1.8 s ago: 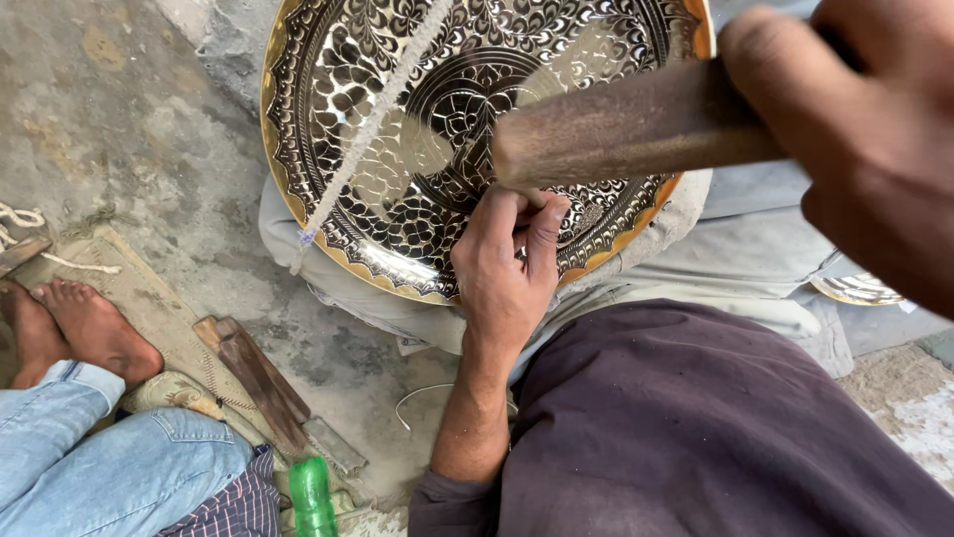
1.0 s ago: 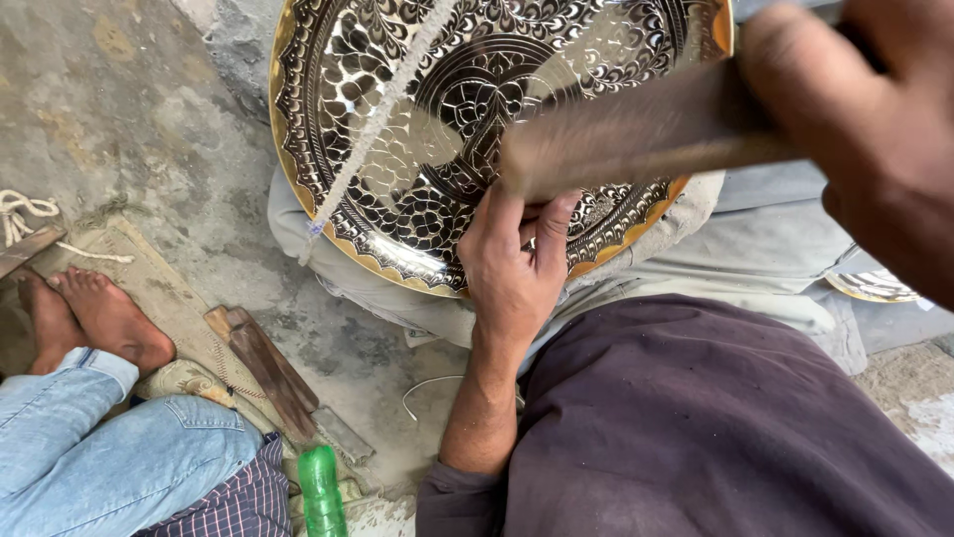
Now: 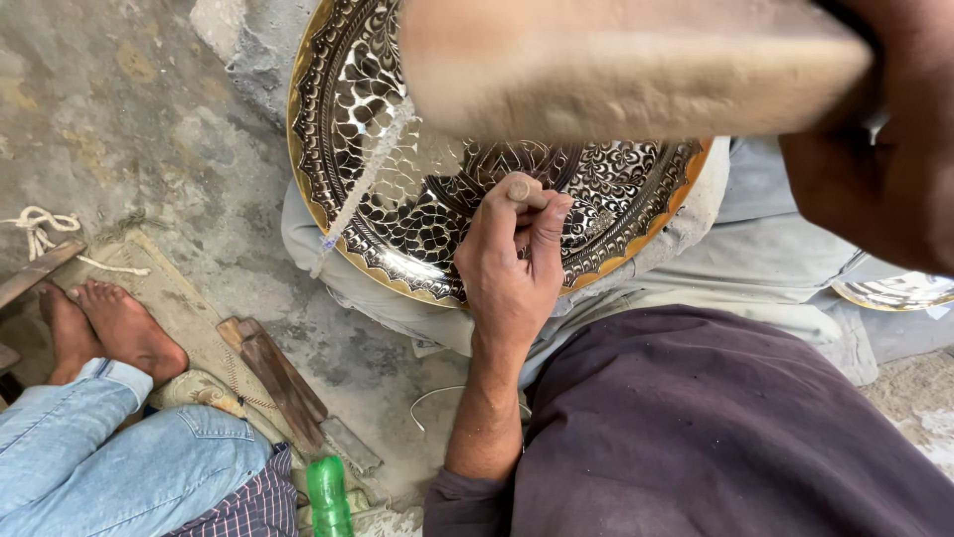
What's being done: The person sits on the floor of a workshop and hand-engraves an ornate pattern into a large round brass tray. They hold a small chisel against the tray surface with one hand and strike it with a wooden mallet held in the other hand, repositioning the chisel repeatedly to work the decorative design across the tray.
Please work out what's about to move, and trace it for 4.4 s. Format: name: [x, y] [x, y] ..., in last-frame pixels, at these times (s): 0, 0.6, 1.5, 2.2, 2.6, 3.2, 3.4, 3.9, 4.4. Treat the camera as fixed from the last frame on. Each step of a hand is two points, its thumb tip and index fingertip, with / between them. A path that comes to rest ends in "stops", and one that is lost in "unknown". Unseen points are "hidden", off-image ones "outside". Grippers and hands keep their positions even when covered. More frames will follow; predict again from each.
wooden stick mallet: [701, 63] [685, 122] [672, 128] [643, 100] [722, 178] [742, 152] [770, 129] [828, 208] [718, 95]
small engraving chisel: [532, 197] hidden hidden [487, 214] [370, 324] [334, 355] [335, 350] [447, 246] [515, 198]
round engraved brass tray: [504, 104] [504, 104] [504, 104] [504, 104] [504, 123] [494, 126] [494, 129] [499, 122] [499, 122]
left hand: [565, 199]/[543, 192] [561, 201]/[539, 178] [562, 204]/[542, 185] [520, 213]/[502, 202] [386, 312]/[355, 305] [353, 340]/[322, 336] [352, 336]/[318, 332] [479, 246]/[459, 233] [547, 201]/[525, 198]
right hand: [821, 113]/[726, 28] [833, 111]/[738, 27] [799, 110]/[720, 35] [751, 123]/[723, 48] [605, 174]/[647, 128] [655, 192]/[677, 145] [694, 145]/[734, 97] [773, 199]/[779, 196] [771, 171]/[777, 130]

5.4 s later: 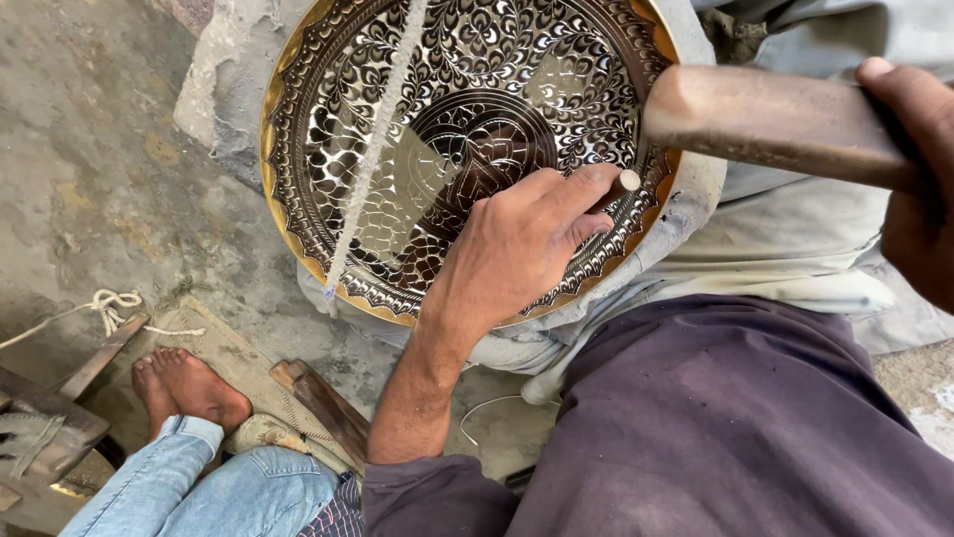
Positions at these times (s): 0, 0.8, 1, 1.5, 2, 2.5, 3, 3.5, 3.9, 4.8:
wooden stick mallet: [827, 131] [769, 176] [769, 179] [869, 138] [779, 167] [880, 169] [788, 213] [815, 148] [850, 120] [900, 107]
small engraving chisel: [616, 189] [594, 203] [595, 204] [603, 204] [606, 207] [613, 209] [620, 210] [623, 195] [642, 190] [614, 185]
left hand: [609, 221]/[612, 169] [598, 229]/[606, 178] [597, 230]/[604, 177] [595, 228]/[605, 182] [595, 228]/[609, 185] [600, 231]/[617, 184] [608, 231]/[627, 183] [614, 218]/[628, 165] [615, 214]/[630, 172] [612, 212]/[616, 163]
right hand: [905, 167]/[877, 75] [860, 205]/[817, 127] [826, 217]/[815, 124] [814, 231]/[832, 120] [841, 221]/[837, 140] [848, 232]/[832, 161] [859, 241]/[828, 177] [873, 201]/[847, 125] [877, 193]/[846, 120] [864, 160]/[822, 85]

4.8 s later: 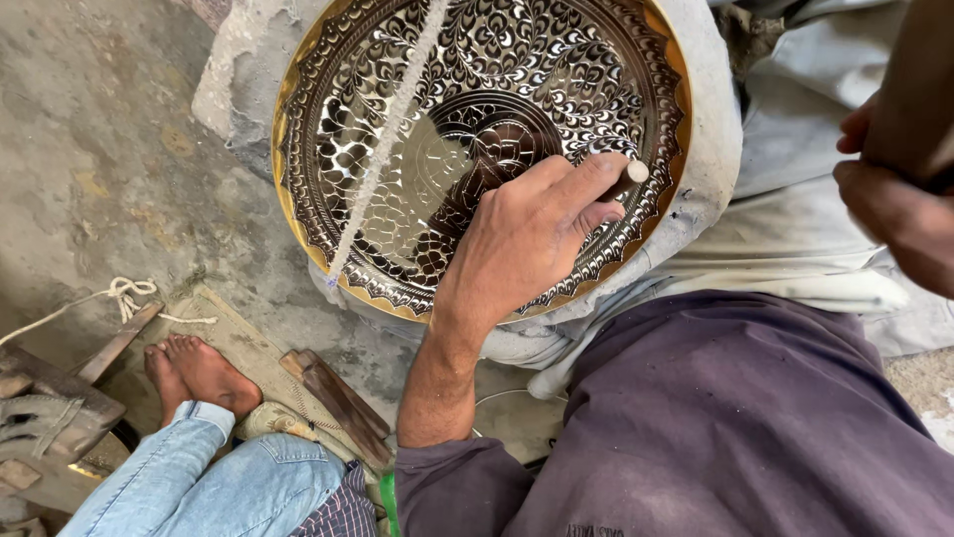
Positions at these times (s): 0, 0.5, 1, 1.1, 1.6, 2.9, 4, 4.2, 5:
wooden stick mallet: [917, 104] [867, 89] [805, 148] [916, 112] [805, 148] [913, 77] outside outside outside
small engraving chisel: [623, 180] [622, 183] [622, 187] [628, 186] [626, 189] [419, 245] [520, 239] [485, 281] [619, 151]
round engraved brass tray: [481, 145] [481, 145] [481, 145] [481, 145] [481, 145] [491, 93] [515, 101] [510, 116] [478, 156]
left hand: [621, 207]/[625, 158] [621, 210]/[624, 165] [621, 213]/[627, 164] [621, 214]/[629, 164] [621, 215]/[631, 169] [428, 241]/[412, 231] [524, 221]/[514, 221] [493, 266]/[482, 262] [639, 171]/[618, 134]
right hand: [878, 158]/[837, 82] [876, 153]/[837, 85] [848, 186]/[831, 169] [850, 175]/[834, 152] [853, 173]/[828, 111] [841, 117]/[891, 75] [634, 55]/outside outside [880, 82]/outside

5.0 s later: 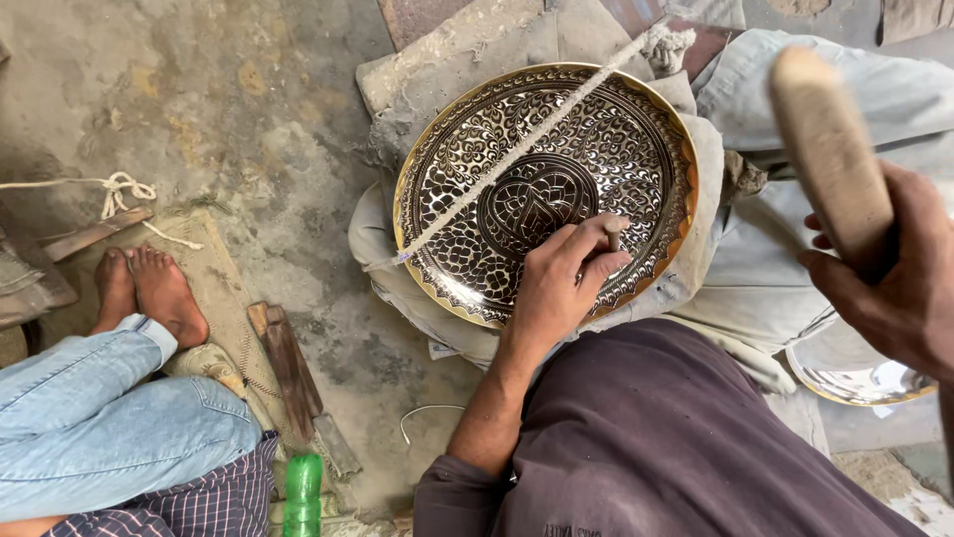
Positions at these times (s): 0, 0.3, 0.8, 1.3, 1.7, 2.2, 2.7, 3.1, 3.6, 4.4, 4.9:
wooden stick mallet: [842, 179] [801, 181] [786, 196] [775, 201] [782, 201] [762, 224] [767, 239] [784, 242] [787, 296] [826, 221] [827, 226]
small engraving chisel: [614, 234] [630, 240] [632, 239] [626, 241] [625, 245] [619, 252] [616, 255] [629, 261] [648, 276] [626, 245] [632, 248]
left hand: [624, 255]/[618, 220] [640, 265]/[636, 222] [640, 267]/[639, 217] [631, 269]/[628, 225] [629, 272]/[627, 228] [627, 275]/[625, 234] [621, 278]/[622, 238] [624, 284]/[630, 243] [622, 278]/[648, 254] [620, 273]/[622, 236] [622, 275]/[627, 237]
right hand: [810, 254]/[850, 174] [869, 196]/[855, 136] [869, 204]/[837, 145] [845, 217]/[818, 148] [843, 221]/[810, 160] [819, 244]/[802, 174] [839, 246]/[803, 187] [832, 278]/[827, 212] [830, 319]/[828, 262] [800, 282]/[806, 214] [827, 272]/[838, 200]

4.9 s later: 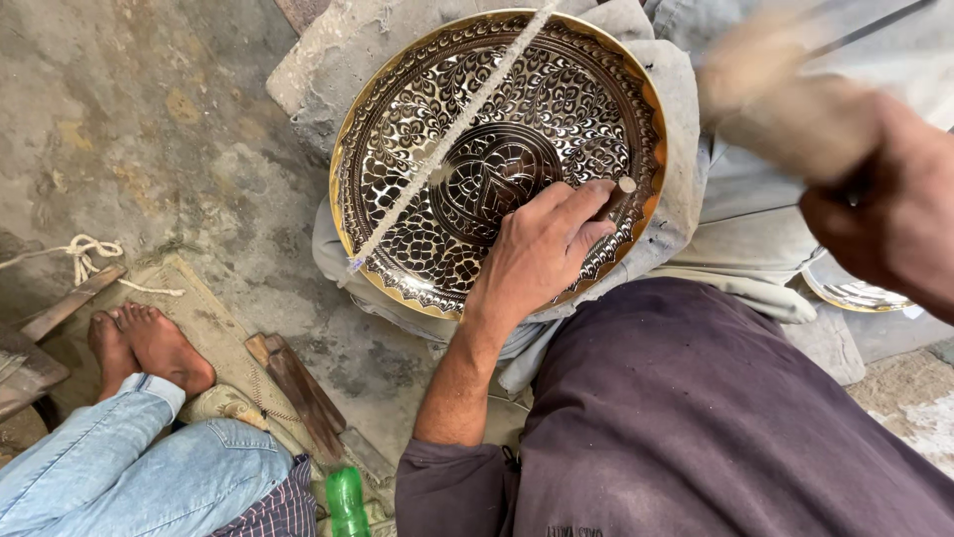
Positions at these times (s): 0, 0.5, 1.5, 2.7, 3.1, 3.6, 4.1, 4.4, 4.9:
wooden stick mallet: [820, 127] [764, 163] [813, 128] [699, 132] [854, 110] [853, 123] [804, 122] [808, 76] [809, 69]
small engraving chisel: [619, 195] [614, 202] [518, 266] [472, 283] [542, 231] [476, 249] [583, 221] [596, 210] [604, 208]
left hand: [614, 226]/[612, 185] [614, 229]/[615, 185] [561, 251]/[544, 247] [515, 279]/[478, 272] [564, 241]/[543, 216] [511, 246]/[483, 228] [604, 240]/[583, 197] [615, 232]/[595, 191] [620, 231]/[605, 186]
right hand: [828, 175]/[827, 96] [812, 173]/[790, 121] [833, 144]/[827, 85] [790, 138]/[738, 85] [858, 171]/[860, 82] [849, 178]/[842, 101] [847, 141]/[820, 72] [806, 150]/[795, 61] [827, 135]/[772, 65]

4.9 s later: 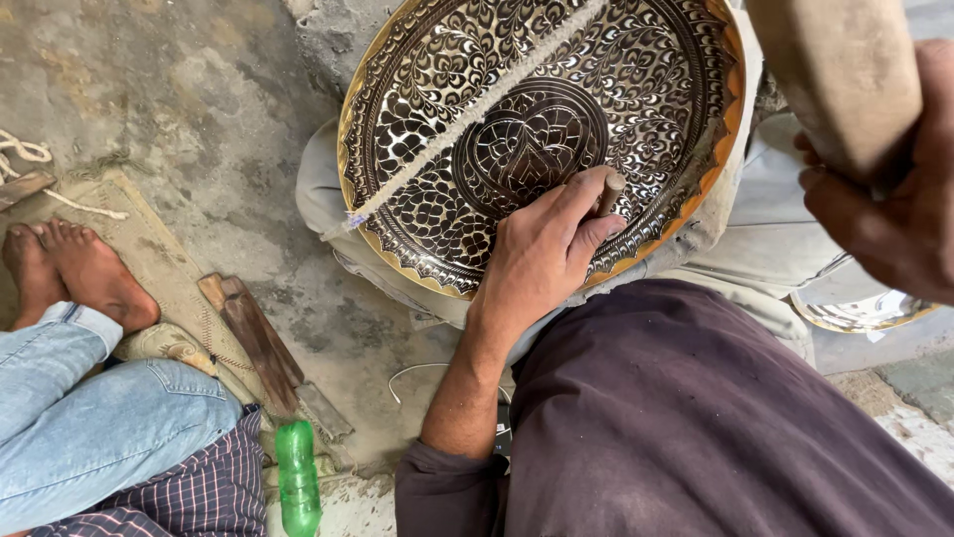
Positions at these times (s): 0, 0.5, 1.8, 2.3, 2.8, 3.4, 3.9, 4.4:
wooden stick mallet: [850, 82] [795, 129] [793, 157] [755, 108] [732, 88] [715, 106] [725, 132] [718, 152]
small engraving chisel: [610, 194] [617, 195] [606, 197] [560, 207] stops
left hand: [622, 220]/[615, 171] [625, 223]/[619, 175] [613, 217]/[603, 178] [585, 217]/[559, 194] [587, 215]/[562, 191] [588, 218]/[566, 189] [591, 218]/[568, 183] [593, 215]/[571, 194]
right hand: [847, 154]/[815, 70] [832, 168]/[839, 79] [882, 163]/[842, 103] [846, 132]/[794, 51] [805, 126]/[748, 67] [822, 152]/[746, 79] [843, 148]/[764, 87] [793, 145]/[765, 72]

